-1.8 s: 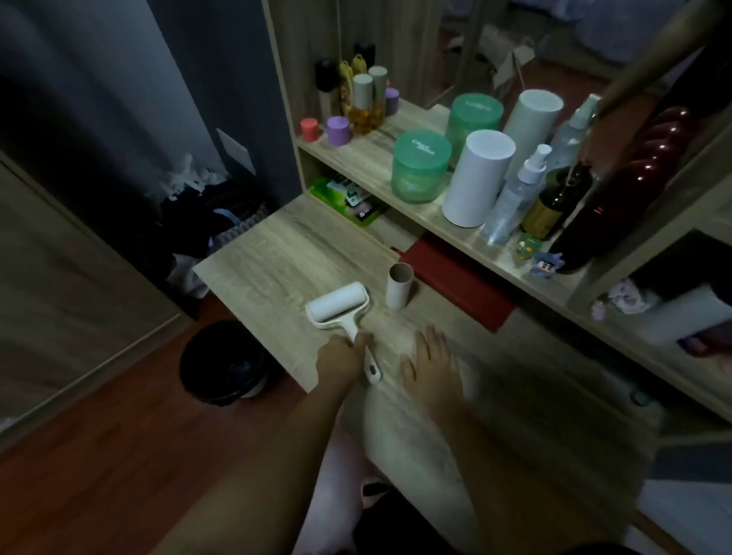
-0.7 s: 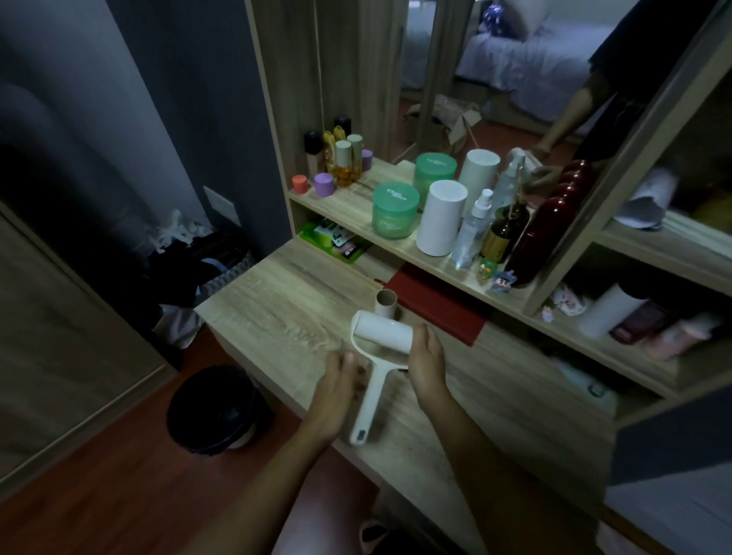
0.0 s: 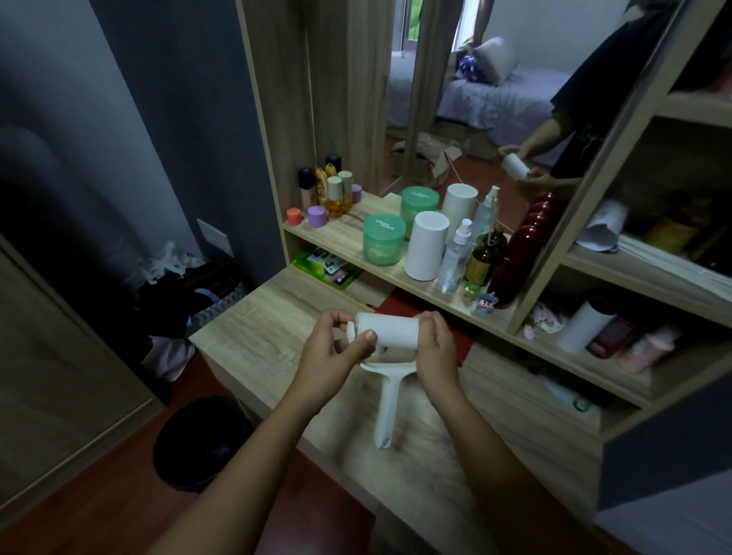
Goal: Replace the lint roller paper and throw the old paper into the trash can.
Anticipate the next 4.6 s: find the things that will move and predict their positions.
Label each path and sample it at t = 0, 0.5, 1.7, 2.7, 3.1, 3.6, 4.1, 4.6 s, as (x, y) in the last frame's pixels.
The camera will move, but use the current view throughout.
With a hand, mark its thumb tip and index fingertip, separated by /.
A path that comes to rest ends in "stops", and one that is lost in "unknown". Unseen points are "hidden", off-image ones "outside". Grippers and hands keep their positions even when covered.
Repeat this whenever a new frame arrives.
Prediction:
white lint roller handle: (392, 375) (389, 385) (425, 379) (430, 420) stops
white lint paper roll: (388, 331) (387, 332) (392, 351) (363, 363) (355, 371) (329, 377) (375, 362) (409, 351)
round white end cap: hidden hidden (418, 334) (399, 347) (392, 352) (386, 378) stops
round white end cap: (351, 331) hidden hidden hidden hidden hidden hidden (364, 388)
left hand: (373, 332)/(358, 318) (369, 325)/(361, 298) (368, 353)/(364, 349) (344, 366)/(336, 360) (335, 370)/(322, 364) (313, 375)/(296, 372) (352, 366)/(349, 356) (374, 389)/(365, 374)
right hand: (425, 317)/(411, 324) (424, 325)/(412, 336) (425, 334)/(409, 328) (415, 347)/(406, 351) (388, 357)/(388, 344) (382, 383)/(381, 355) (379, 347)/(379, 344) (409, 351)/(419, 347)

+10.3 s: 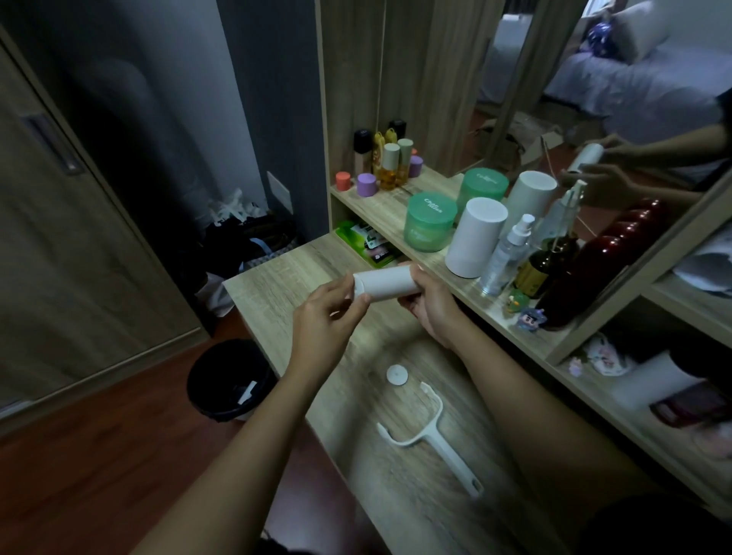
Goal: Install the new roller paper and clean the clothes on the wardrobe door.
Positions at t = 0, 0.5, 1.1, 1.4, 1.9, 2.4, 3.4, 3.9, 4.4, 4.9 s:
white lint roller handle: (431, 433) (431, 433) (431, 433) (431, 433) (431, 433) (431, 433) (439, 352) (432, 352) (414, 345) (406, 337)
white lint paper roll: (385, 283) (336, 278) (341, 300) (360, 303) (364, 309) (358, 306) (378, 333) (386, 343) (374, 328) (364, 314)
round white end cap: (397, 374) (392, 376) (390, 305) (402, 305) (403, 310) (390, 305) (390, 350) (393, 380) hidden hidden
round white end cap: (357, 286) (298, 283) hidden hidden hidden hidden hidden hidden hidden hidden
left hand: (363, 294)/(349, 270) (307, 285)/(297, 268) (298, 302)/(308, 291) (320, 302)/(327, 289) (327, 309)/(327, 299) (347, 289)/(333, 298) (369, 311)/(371, 313) (384, 324)/(381, 313) (399, 332)/(371, 291) (387, 332)/(361, 280)
right hand: (407, 267)/(392, 266) (391, 386)/(382, 357) (387, 317)/(388, 289) (397, 320)/(399, 290) (400, 318)/(395, 303) (389, 314)/(390, 297) (445, 323)/(437, 344) (435, 318)/(433, 341) (420, 308)/(415, 320) (419, 299)/(412, 310)

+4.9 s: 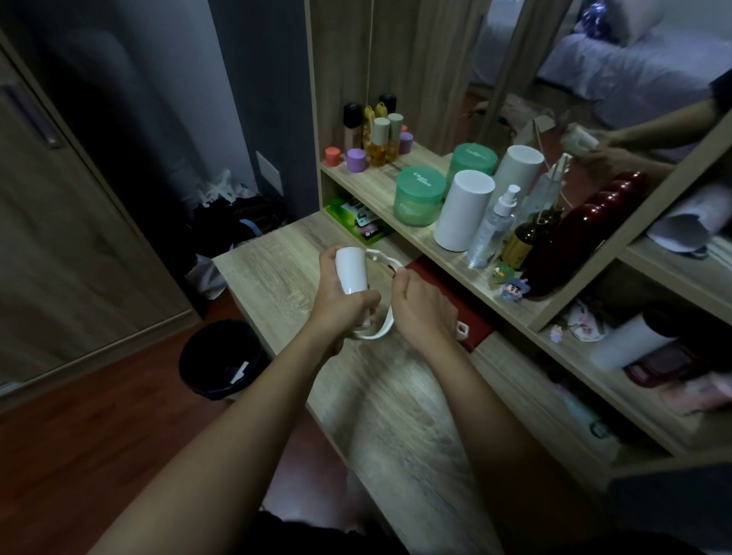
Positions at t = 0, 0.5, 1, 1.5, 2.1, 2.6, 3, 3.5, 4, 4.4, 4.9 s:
white lint roller handle: (393, 302) (392, 301) (393, 296) (397, 290) (397, 286) (399, 286) (392, 283) (403, 285) (411, 281) (409, 282) (336, 267)
white lint paper roll: (353, 281) (361, 281) (367, 279) (364, 278) (360, 272) (363, 273) (365, 259) (373, 258) (387, 249) (386, 251) (318, 240)
left hand: (375, 299)/(350, 249) (382, 305)/(365, 249) (382, 302)/(365, 235) (384, 293)/(368, 250) (385, 278)/(377, 235) (382, 266)/(368, 250) (365, 239)/(376, 226) (379, 247)/(383, 240) (363, 268)/(362, 233) (366, 273)/(364, 240) (271, 240)/(271, 226)
right hand: (407, 266)/(400, 278) (401, 260)/(398, 274) (401, 260)/(395, 273) (400, 256)/(393, 274) (400, 246)/(401, 269) (406, 249)/(400, 270) (392, 262)/(384, 267) (408, 263)/(401, 250) (415, 266)/(405, 263) (416, 265)/(406, 260) (345, 247)/(335, 248)

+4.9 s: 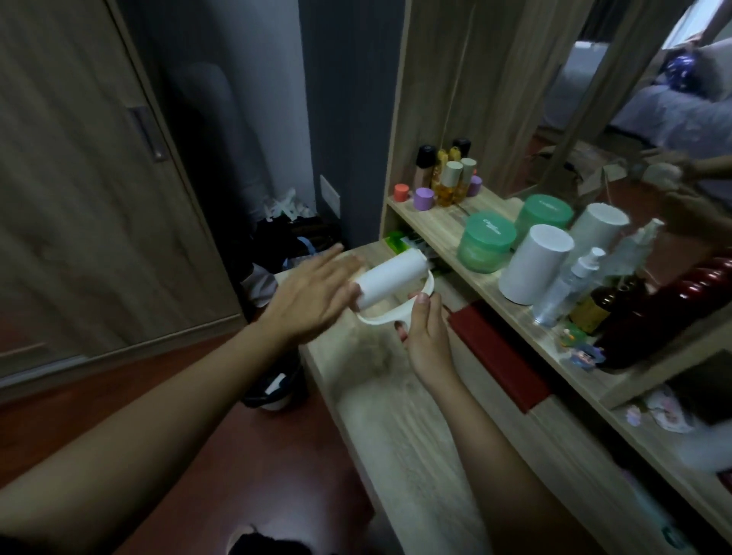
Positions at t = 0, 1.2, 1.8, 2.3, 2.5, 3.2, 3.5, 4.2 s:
white lint roller handle: (408, 311) (175, 152) (179, 129) (92, 117) (46, 117) outside (14, 108) outside
white lint paper roll: (389, 279) (165, 131) (170, 110) (79, 96) (31, 95) outside (0, 85) outside
round white end cap: hidden (142, 136) (150, 116) (56, 103) (6, 102) outside outside outside
wooden sliding wardrobe door: (91, 212) (91, 212) outside outside outside outside outside outside
left hand: (349, 276)/(346, 259) (133, 171)/(134, 165) (138, 156)/(138, 154) (37, 152)/(35, 161) outside outside outside outside
right hand: (415, 290)/(403, 288) (165, 154)/(167, 156) (169, 133)/(169, 133) (82, 120)/(84, 119) (36, 121)/(38, 122) outside outside/(13, 112) outside

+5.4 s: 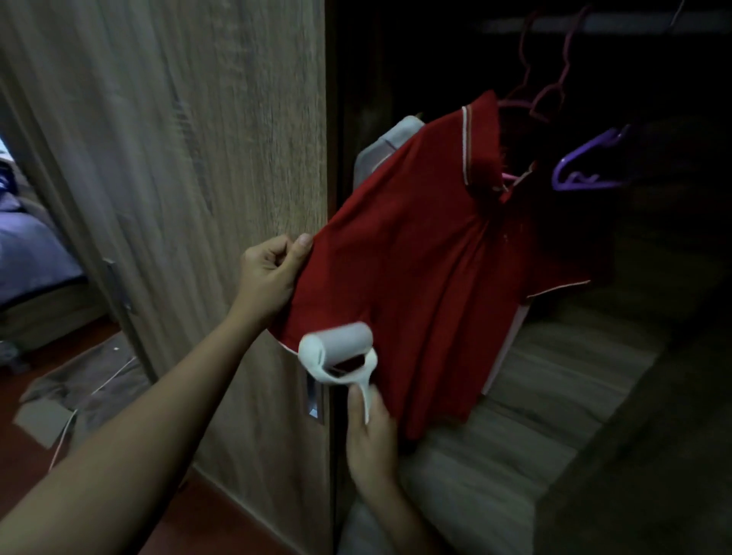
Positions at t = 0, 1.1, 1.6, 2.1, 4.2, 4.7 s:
white lint roller handle: (360, 378) (399, 386) (416, 354) (425, 336) (469, 297) (417, 348)
white lint paper roll: (340, 343) (386, 366) (403, 331) (413, 317) (456, 278) (402, 327)
round white end cap: (311, 350) (368, 370) (381, 334) hidden hidden hidden
red polo shirt: (429, 269) (434, 270) (431, 259) (427, 247) (425, 262) (428, 270)
right hand: (357, 372)/(358, 368) (394, 392)/(396, 403) (408, 357)/(408, 366) (421, 341)/(419, 355) (474, 293)/(455, 309) (434, 321)/(418, 350)

